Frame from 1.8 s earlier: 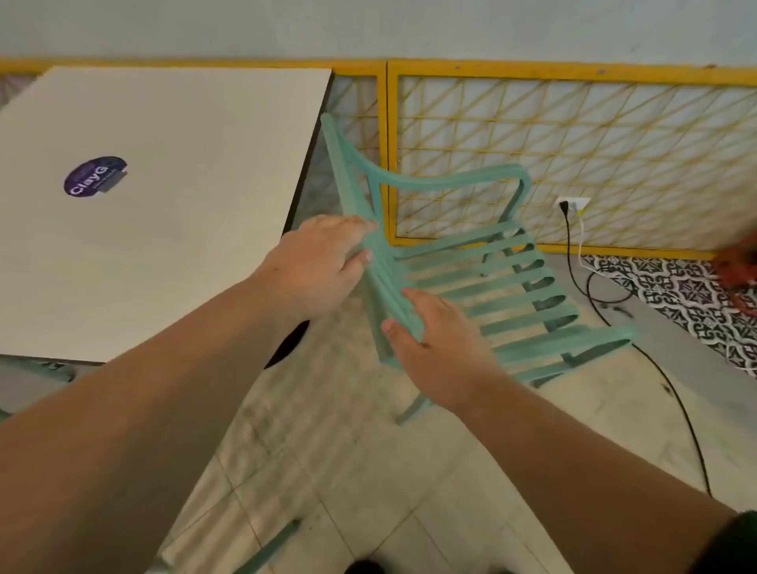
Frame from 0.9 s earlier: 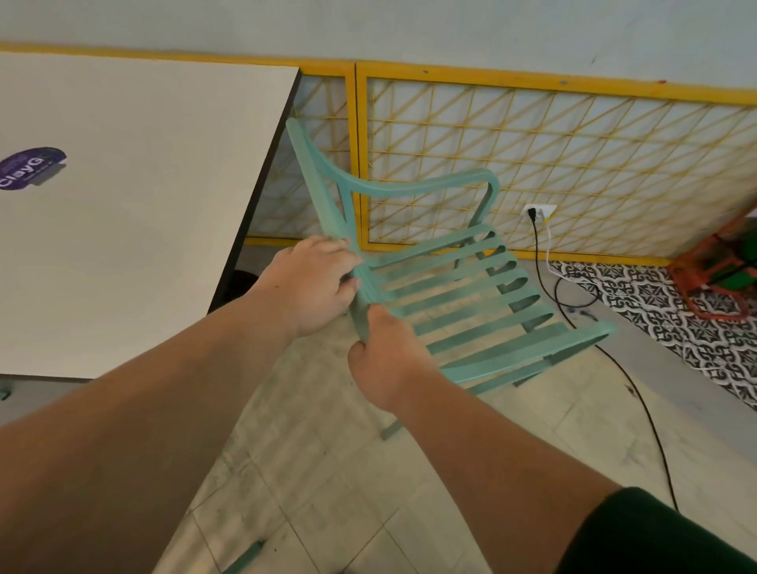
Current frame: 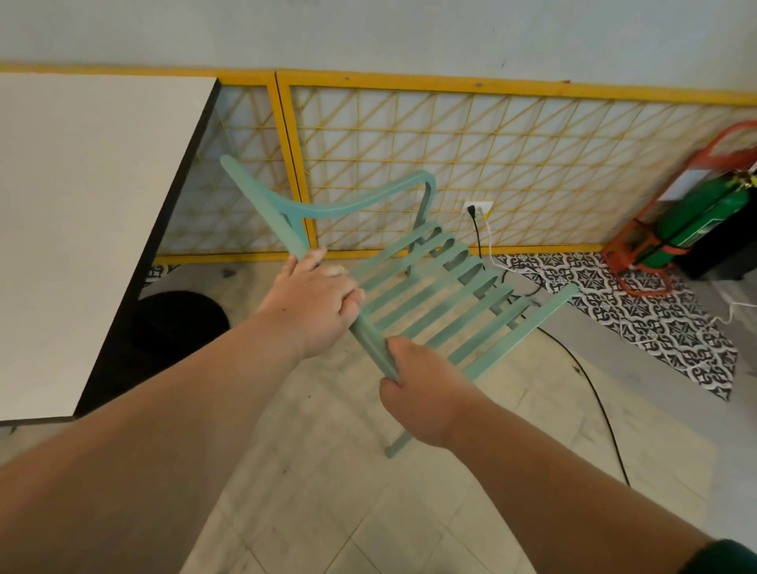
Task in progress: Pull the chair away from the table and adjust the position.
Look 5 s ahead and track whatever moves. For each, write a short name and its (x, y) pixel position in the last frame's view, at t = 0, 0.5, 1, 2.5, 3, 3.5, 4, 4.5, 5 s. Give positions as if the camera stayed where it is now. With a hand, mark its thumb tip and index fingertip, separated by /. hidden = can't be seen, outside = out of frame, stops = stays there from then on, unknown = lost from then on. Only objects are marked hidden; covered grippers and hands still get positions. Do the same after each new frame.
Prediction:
mint green slatted armchair: (390, 286) (385, 282) (385, 287) (392, 310) (394, 308) (405, 305) (414, 298) (422, 302) (430, 298)
left hand: (357, 288)/(359, 292) (321, 240)/(303, 262) (324, 241)/(308, 256) (339, 279)/(322, 312) (340, 281)/(322, 315) (394, 301)/(375, 337) (484, 315)/(442, 347) (408, 335)/(342, 327) (409, 334)/(344, 329)
right hand: (386, 374)/(387, 377) (381, 372)/(384, 374) (385, 377)/(387, 377) (419, 327)/(435, 378) (436, 330)/(442, 375) (506, 335)/(516, 370) (566, 318)/(576, 347) (562, 316)/(572, 344) (434, 305)/(463, 342)

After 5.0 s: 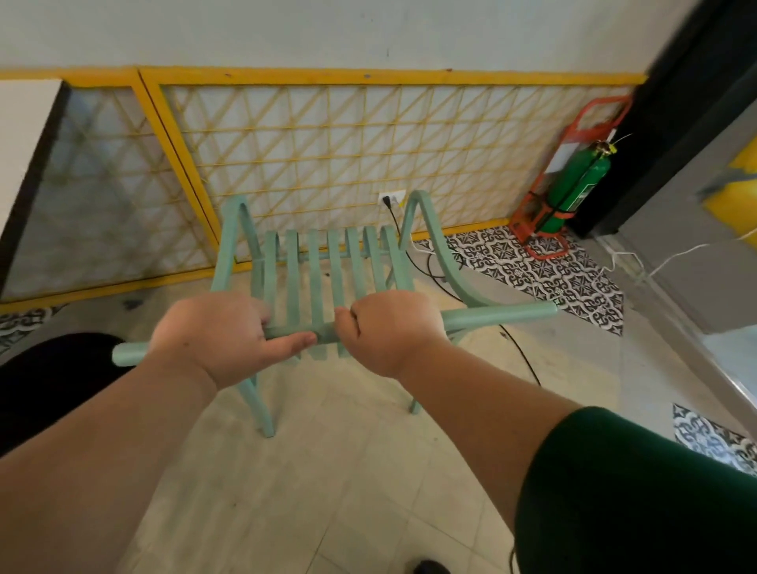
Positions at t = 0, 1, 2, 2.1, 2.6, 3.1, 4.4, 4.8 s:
mint green slatted armchair: (334, 296) (356, 298) (397, 278) (398, 279) (390, 293) (370, 290) (417, 307) (417, 302)
left hand: (313, 337)/(246, 345) (348, 334)/(282, 376) (436, 324)/(396, 357) (440, 321)/(397, 352) (381, 325)/(378, 338) (350, 364)/(349, 371) (440, 376)/(438, 377) (435, 371)/(432, 387)
right hand: (339, 302)/(375, 334) (400, 301)/(422, 326) (475, 265)/(490, 284) (477, 265)/(491, 283) (413, 294)/(435, 258) (377, 335)/(405, 346) (489, 336)/(516, 338) (492, 319)/(529, 285)

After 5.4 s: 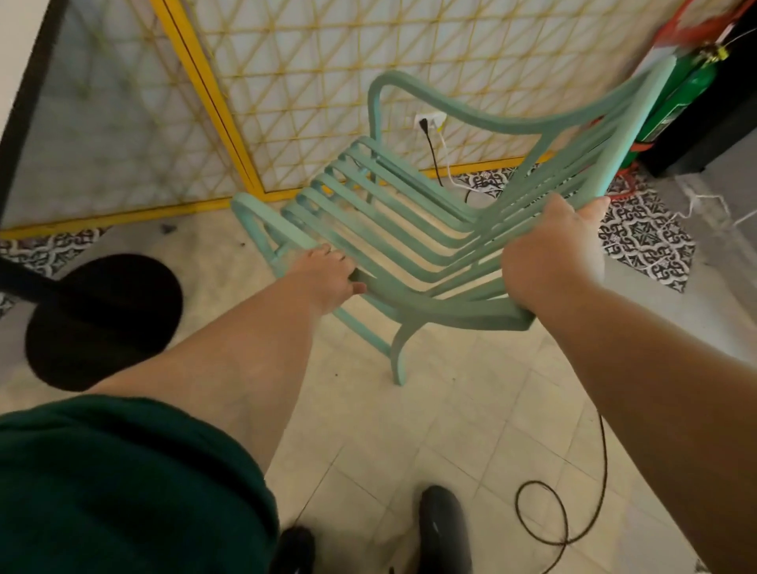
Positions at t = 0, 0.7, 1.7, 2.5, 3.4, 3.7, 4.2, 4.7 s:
mint green slatted armchair: (420, 237) (421, 222) (406, 217) (405, 220) (402, 221) (406, 217) (410, 214) (409, 221)
left hand: (365, 283)/(351, 259) (376, 285)/(355, 274) (402, 296)/(368, 286) (373, 306)/(319, 307) (384, 311)/(325, 294) (404, 312)/(353, 321) (406, 309)/(350, 316) (376, 301)/(348, 310)
right hand: (539, 249)/(546, 220) (556, 226)/(550, 199) (572, 187)/(553, 164) (536, 188)/(558, 160) (488, 285)/(511, 270) (507, 277)/(524, 258) (507, 272)/(525, 255) (507, 272)/(522, 252)

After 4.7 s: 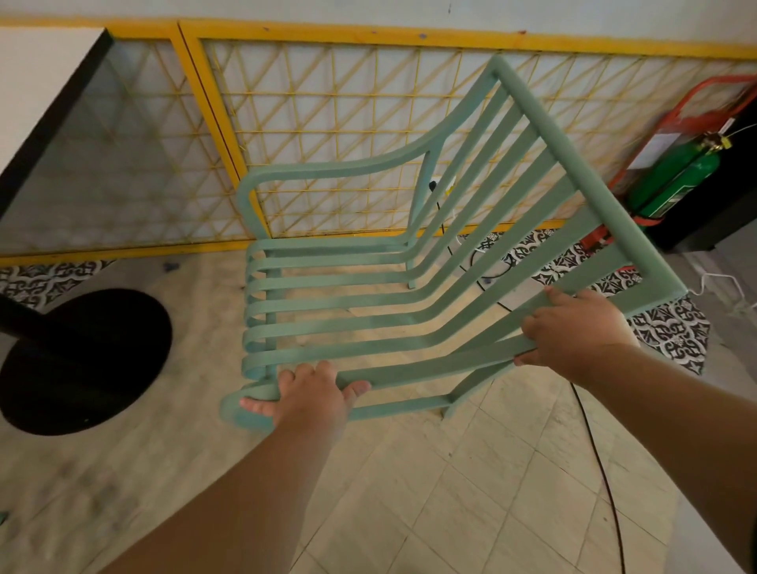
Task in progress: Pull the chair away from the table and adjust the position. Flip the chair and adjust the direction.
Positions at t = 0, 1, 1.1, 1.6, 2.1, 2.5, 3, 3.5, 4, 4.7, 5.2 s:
mint green slatted armchair: (408, 290) (379, 276) (377, 272) (371, 259) (366, 251) (366, 247) (44, 481) stops
left hand: (364, 377)/(333, 381) (327, 370)/(290, 374) (317, 364)/(285, 363) (299, 331)/(263, 322) (325, 331)/(314, 320) (323, 327)/(318, 319) (204, 329)/(174, 270) outside unknown
right hand: (511, 360)/(528, 336) (469, 337)/(485, 315) (462, 334)/(481, 313) (422, 304)/(434, 302) (539, 218)/(548, 157) (541, 214)/(541, 151) (430, 243)/(472, 194) outside/(27, 183) unknown

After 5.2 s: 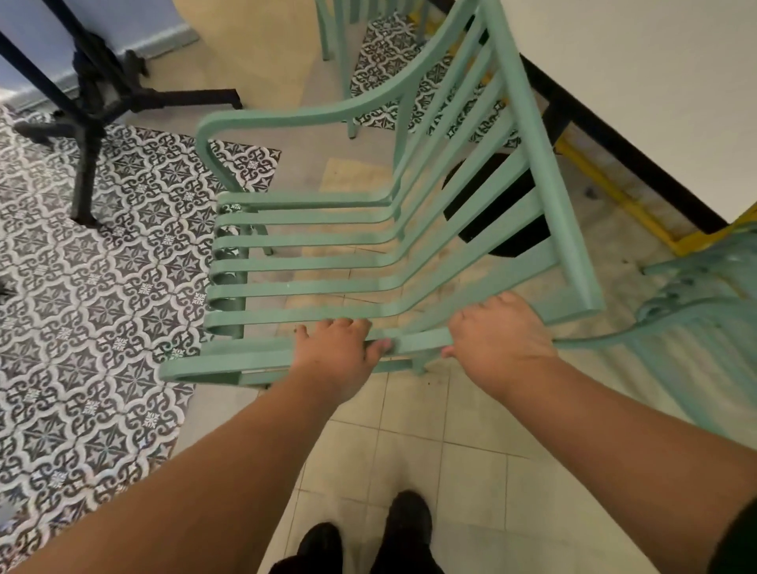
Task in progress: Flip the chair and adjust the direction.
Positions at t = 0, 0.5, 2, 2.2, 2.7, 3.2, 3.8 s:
mint green slatted armchair: (378, 237) (378, 245) (376, 277) (376, 276) (363, 261) (360, 271) (356, 280)
left hand: (386, 337)/(367, 329) (391, 335)/(362, 354) (279, 324)/(268, 325) (281, 309)/(264, 328) (415, 384)/(401, 300) (432, 387)/(434, 293) (330, 409)/(375, 328)
right hand: (439, 341)/(465, 331) (433, 340)/(467, 331) (327, 397)/(342, 381) (309, 397)/(327, 382) (429, 239)/(433, 241) (458, 250)/(494, 271) (428, 301)/(451, 337)

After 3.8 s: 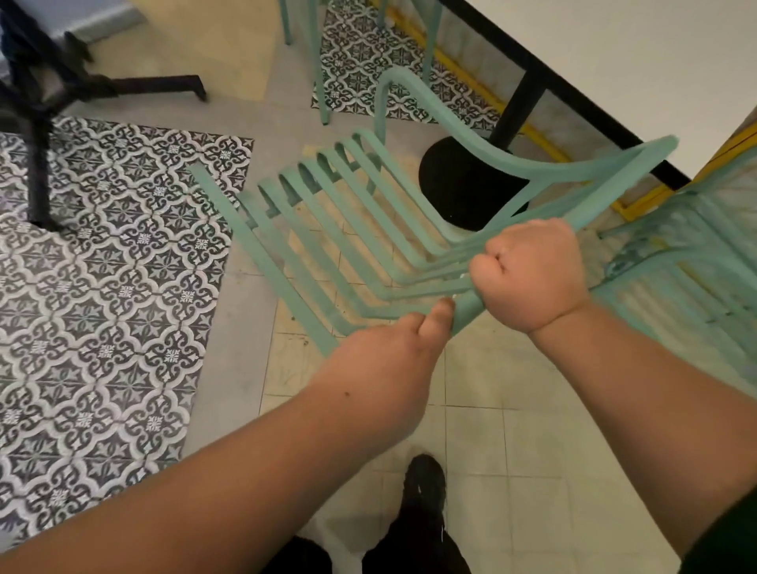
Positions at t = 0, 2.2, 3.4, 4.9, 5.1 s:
mint green slatted armchair: (396, 249) (373, 243) (355, 203) (361, 183) (354, 184)
left hand: (414, 352)/(451, 277) (282, 252)/(247, 225) (261, 212)/(241, 160) (346, 218)/(332, 227) (332, 220)/(318, 228)
right hand: (487, 253)/(514, 278) (466, 227)/(506, 240) (434, 178)/(464, 203) (468, 199)/(524, 211) (457, 207)/(518, 218)

